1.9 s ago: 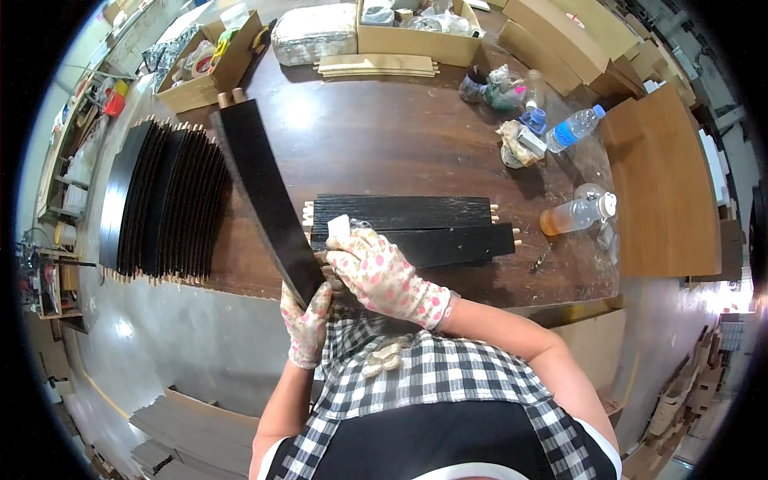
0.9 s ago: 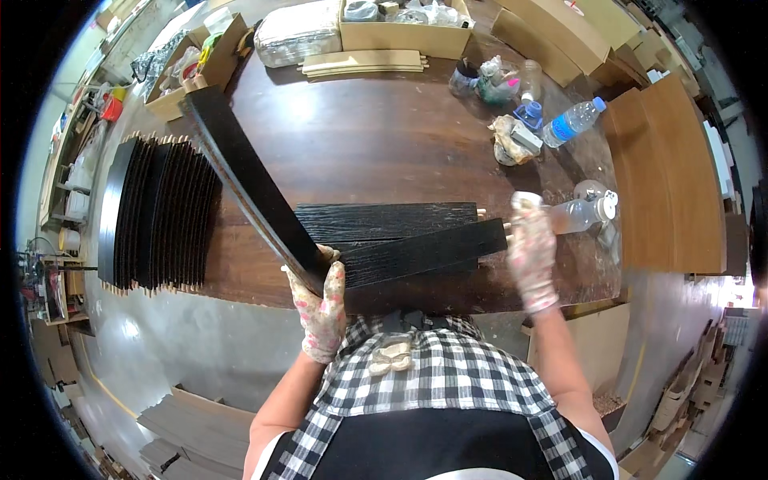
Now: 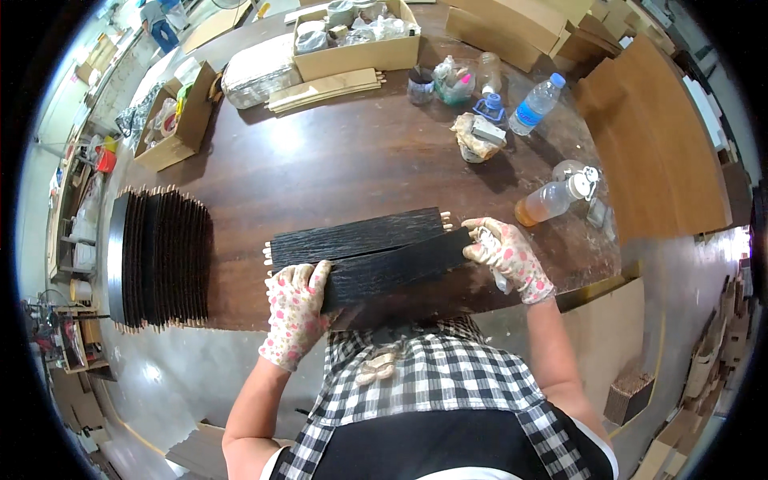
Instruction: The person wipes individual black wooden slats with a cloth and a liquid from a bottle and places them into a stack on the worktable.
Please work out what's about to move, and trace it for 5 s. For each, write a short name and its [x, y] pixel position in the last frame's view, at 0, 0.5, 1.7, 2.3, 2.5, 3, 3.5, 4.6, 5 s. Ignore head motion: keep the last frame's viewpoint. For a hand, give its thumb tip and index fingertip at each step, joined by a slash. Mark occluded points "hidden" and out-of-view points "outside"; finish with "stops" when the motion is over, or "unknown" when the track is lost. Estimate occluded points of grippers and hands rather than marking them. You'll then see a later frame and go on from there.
bundle of black wooden slats: [384, 270] [379, 245] [348, 175] [340, 171] [340, 171] [340, 171] [340, 171] [345, 170] [324, 165]
white cloth: [490, 250] [476, 229] [421, 152] [496, 187] [364, 194] [504, 224] [416, 242] [469, 239] [484, 238]
left hand: [331, 311]/[324, 261] [324, 287]/[311, 233] [297, 211]/[288, 192] [269, 238]/[243, 197] [335, 305]/[296, 229] [320, 306]/[292, 231] [319, 298]/[287, 231] [301, 204]/[291, 174] [290, 199]/[277, 183]
right hand: [468, 248]/[466, 227] [468, 251]/[466, 222] [418, 162]/[413, 143] [486, 162]/[486, 145] [370, 223]/[360, 196] [498, 228]/[498, 206] [409, 275]/[402, 260] [473, 244]/[470, 235] [474, 256]/[480, 241]

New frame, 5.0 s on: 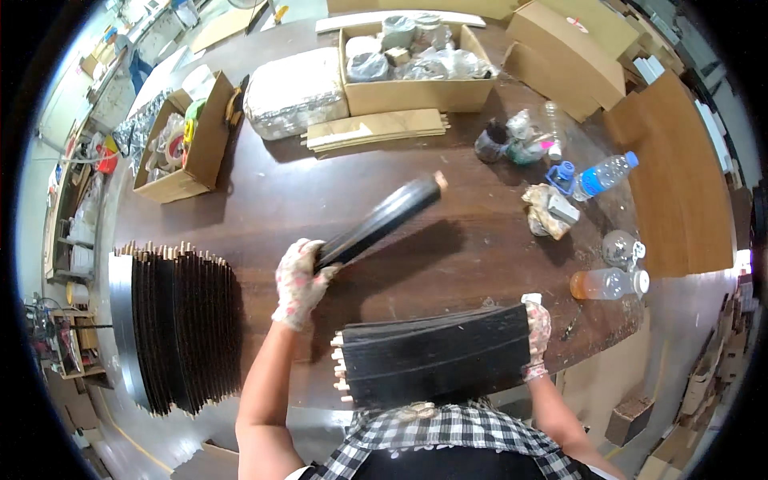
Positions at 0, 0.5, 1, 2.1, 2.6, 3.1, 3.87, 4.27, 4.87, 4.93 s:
bundle of black wooden slats: [378, 224] [313, 224] [359, 213] [350, 215] stops
white cloth: [532, 301] [547, 314] [532, 304] hidden [655, 253] [637, 292] [620, 257] [461, 311] [465, 295] [500, 284]
white-capped bottle of amber liquid: [607, 284] [607, 284] [607, 284] [607, 284] [607, 284] [610, 263] [595, 283] stops
left hand: [339, 264]/[322, 243] [294, 290]/[274, 279] [326, 252]/[314, 232] [379, 376]/[396, 314] [380, 377]/[392, 314] [390, 381]/[400, 316] [398, 379]/[406, 316] [389, 383]/[372, 322] [394, 382]/[376, 322] [396, 382]/[378, 321]
right hand: [521, 319]/[527, 304] [533, 328]/[540, 318] [518, 321]/[523, 306] [448, 346]/[441, 320] [639, 269]/[647, 251] [651, 267]/[647, 263] [616, 262]/[622, 246] [457, 334]/[463, 315] [478, 314]/[484, 304] [485, 304]/[491, 297]

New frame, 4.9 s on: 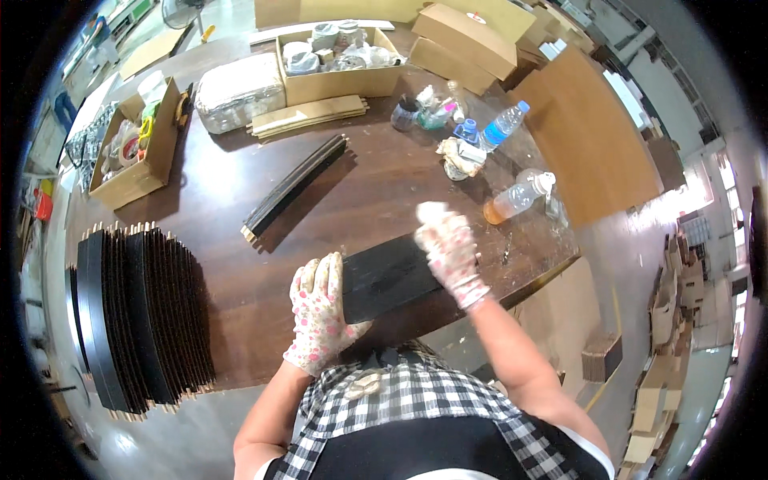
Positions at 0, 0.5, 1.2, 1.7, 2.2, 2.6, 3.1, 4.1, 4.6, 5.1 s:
white cloth: [431, 214] [422, 219] [430, 238] [556, 170] [546, 216] [532, 249] [546, 178] [419, 218] [451, 216] [369, 266]
left hand: [365, 322]/[336, 256] [364, 321]/[336, 256] [354, 322]/[329, 256] [350, 321]/[323, 257] [355, 321]/[330, 260] [344, 319]/[322, 262] [357, 324]/[328, 256] [360, 327]/[328, 259] [358, 324]/[324, 256] [351, 321]/[328, 255]
right hand: [423, 232]/[427, 228] [403, 237]/[409, 240] [420, 258]/[425, 263] [558, 167]/[559, 162] [555, 189]/[555, 189] [551, 226]/[541, 227] [544, 185]/[544, 174] [406, 229]/[415, 232] [434, 227]/[438, 231] [363, 294]/[364, 298]

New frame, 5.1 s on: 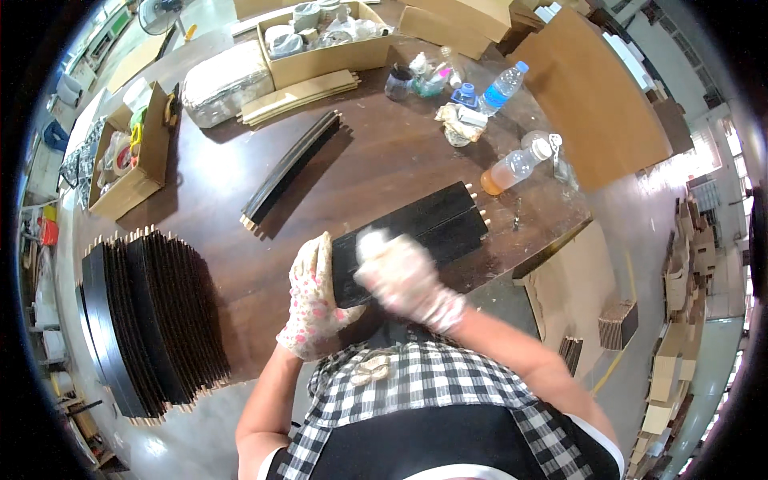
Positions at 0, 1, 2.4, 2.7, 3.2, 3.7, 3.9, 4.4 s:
white cloth: [372, 244] [464, 176] [544, 150] [557, 188] [504, 207] [522, 133] [519, 159] [421, 181]
white-capped bottle of amber liquid: [515, 167] [515, 167] [516, 170] [522, 184] [504, 174] [491, 157] [496, 149] [496, 149]
left hand: [358, 302]/[328, 237] [356, 303]/[324, 234] [476, 186]/[486, 147] [507, 201]/[508, 173] [493, 162]/[497, 153] [474, 176]/[486, 146] [464, 178]/[456, 134] [386, 294]/[356, 226]
right hand: [368, 273]/[370, 277] [456, 187]/[459, 183] [540, 150]/[541, 143] [561, 184]/[562, 178] [527, 192]/[518, 186] [522, 153]/[528, 134] [521, 153]/[522, 137] [419, 204]/[418, 197]

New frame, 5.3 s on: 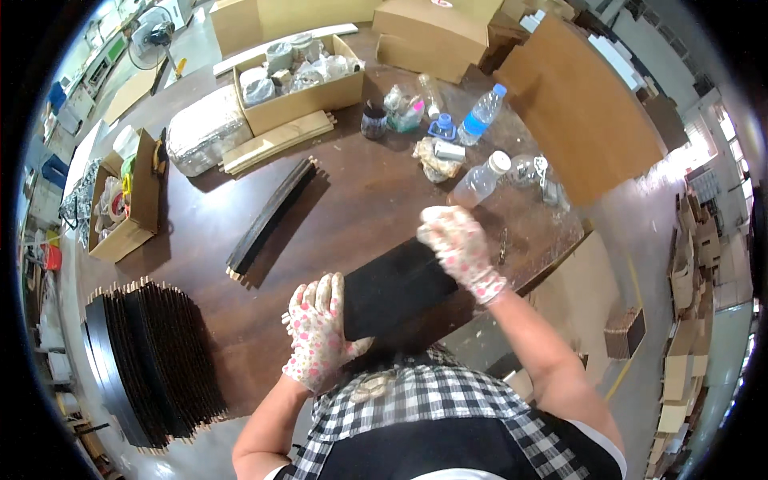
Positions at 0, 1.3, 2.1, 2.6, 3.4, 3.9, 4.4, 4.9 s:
white cloth: [432, 217] [470, 239] [365, 238] [346, 258] [308, 277] [311, 323] [333, 319] [331, 325]
left hand: [365, 340]/[335, 275] [360, 338]/[334, 274] [447, 282]/[432, 247] [455, 264]/[449, 243] unknown
right hand: [423, 237]/[423, 231] [455, 242]/[458, 244] [389, 260]/[382, 256] [356, 278]/[349, 273] [323, 299]/[322, 292] [352, 339]/[340, 346] [362, 339]/[353, 343] [370, 340]/[360, 347]

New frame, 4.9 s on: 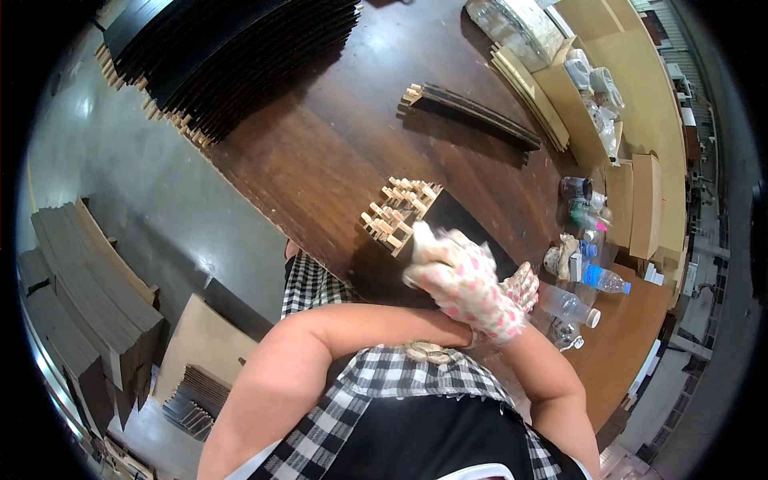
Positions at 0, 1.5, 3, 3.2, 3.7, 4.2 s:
white cloth: [422, 239] [503, 216] [518, 298] [514, 298] [523, 333] [508, 339]
black wooden slat: [470, 229] [470, 229] [469, 248] [467, 248] [492, 250] [470, 258]
black wooden slat: [438, 267] [438, 267] [449, 277] [448, 278] [470, 280] [449, 290]
right hand: [427, 288]/[416, 282] [502, 213]/[503, 207] [512, 300]/[521, 290] [511, 299]/[515, 295] [527, 306]/[528, 299] [506, 322]/[509, 323]

